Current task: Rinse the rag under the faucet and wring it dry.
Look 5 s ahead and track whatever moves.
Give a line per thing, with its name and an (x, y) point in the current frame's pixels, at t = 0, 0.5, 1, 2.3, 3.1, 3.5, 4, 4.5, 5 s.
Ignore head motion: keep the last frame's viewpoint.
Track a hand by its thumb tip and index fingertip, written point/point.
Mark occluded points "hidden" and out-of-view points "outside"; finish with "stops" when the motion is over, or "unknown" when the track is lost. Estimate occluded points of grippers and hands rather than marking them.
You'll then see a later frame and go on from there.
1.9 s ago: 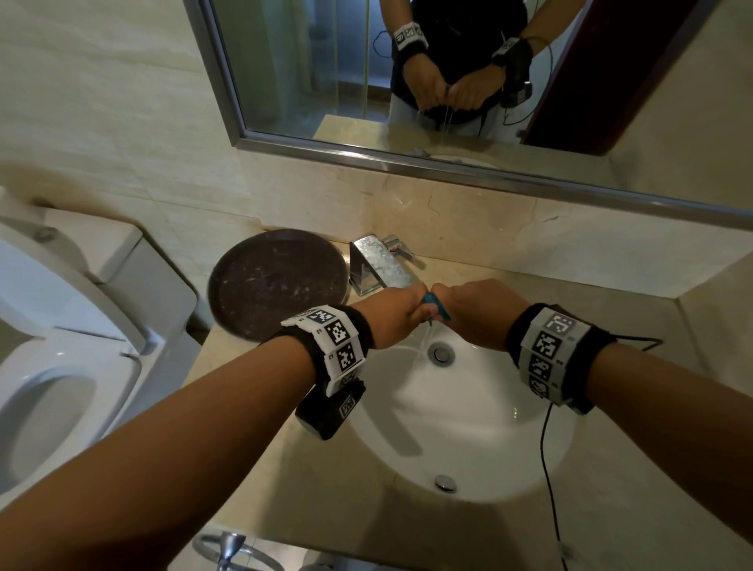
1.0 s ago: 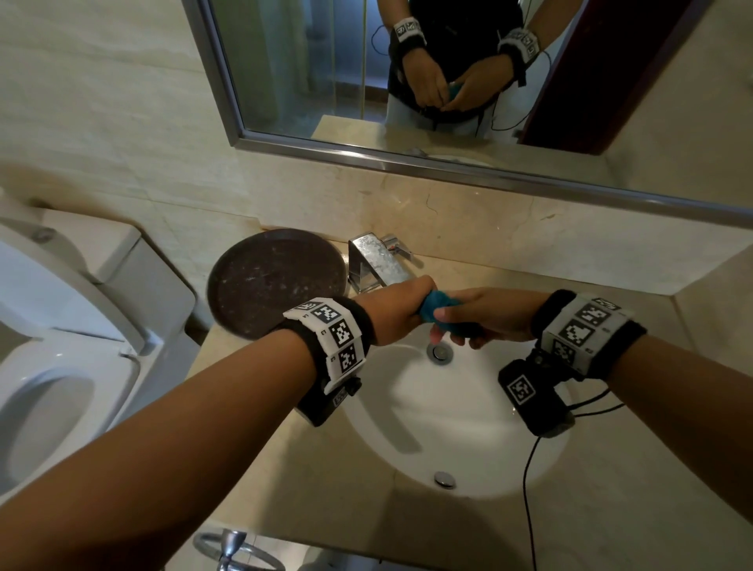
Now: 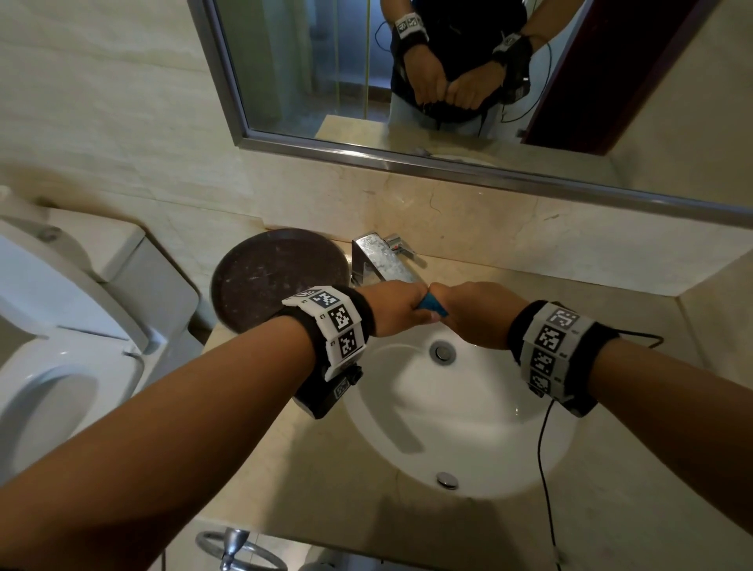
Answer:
teal rag: (432, 305) (434, 298) (432, 286) (435, 299) (432, 267) (427, 270) (420, 269) (416, 278) (412, 267)
left hand: (438, 311)/(430, 311) (443, 313)/(423, 307) (417, 294)/(411, 278) (443, 267)/(432, 239) (381, 237)/(376, 245) (383, 250)/(382, 233) (354, 203)/(363, 206) (357, 205)/(368, 205) (352, 201)/(350, 215)
right hand: (437, 309)/(438, 300) (423, 308)/(439, 315) (451, 276)/(437, 282) (447, 251)/(437, 251) (480, 272)/(483, 227) (481, 254)/(494, 215) (518, 236)/(518, 223) (502, 253)/(494, 245) (532, 220)/(520, 232)

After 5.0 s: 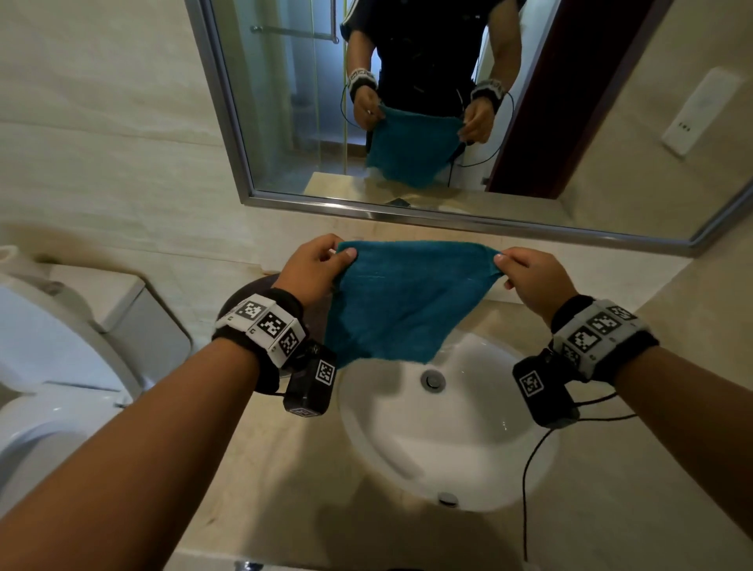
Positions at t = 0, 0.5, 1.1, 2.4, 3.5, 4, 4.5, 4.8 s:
teal rag: (405, 297) (407, 325) (398, 339) (432, 318) (420, 325) (397, 302) (385, 315) (389, 315)
left hand: (354, 246)/(353, 257) (386, 272)/(384, 273) (408, 279)/(418, 270) (415, 299)/(418, 290) (409, 301)/(408, 292) (382, 286)/(387, 266) (365, 295)/(377, 274) (369, 297)/(375, 276)
right hand: (497, 255)/(489, 265) (447, 267)/(451, 278) (409, 270)/(409, 275) (440, 260)/(428, 255) (440, 253)/(432, 258) (416, 298)/(423, 265) (405, 294)/(421, 254) (415, 291)/(425, 254)

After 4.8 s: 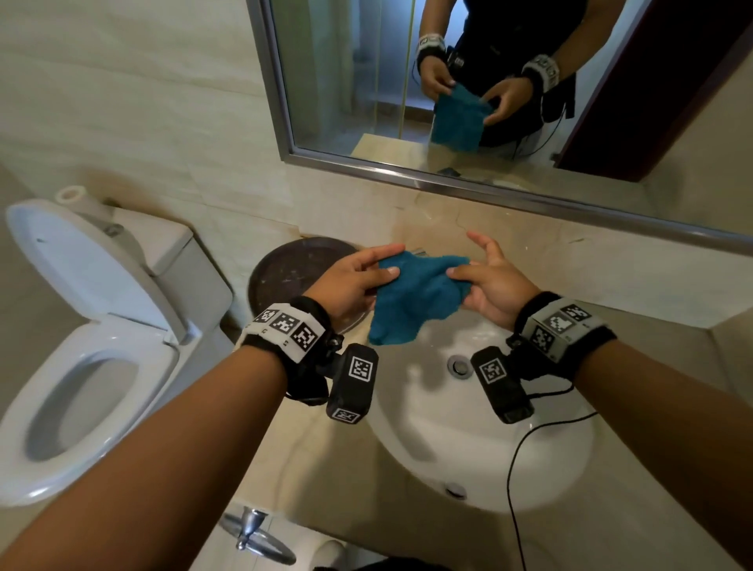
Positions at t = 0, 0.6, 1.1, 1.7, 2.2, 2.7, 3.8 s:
teal rag: (415, 294) (401, 299) (324, 303) (292, 300) (304, 295) (313, 304) (296, 301)
left hand: (395, 274)/(405, 251) (378, 279)/(384, 269) (295, 290)/(305, 269) (287, 264)/(291, 243) (298, 272)/(304, 261) (285, 272)/(287, 267) (282, 274)/(286, 256)
right hand: (447, 272)/(466, 232) (439, 292)/(427, 274) (354, 286)/(350, 281) (300, 276)/(295, 258) (318, 250)/(306, 245) (309, 290)/(307, 276) (318, 277)/(320, 271)

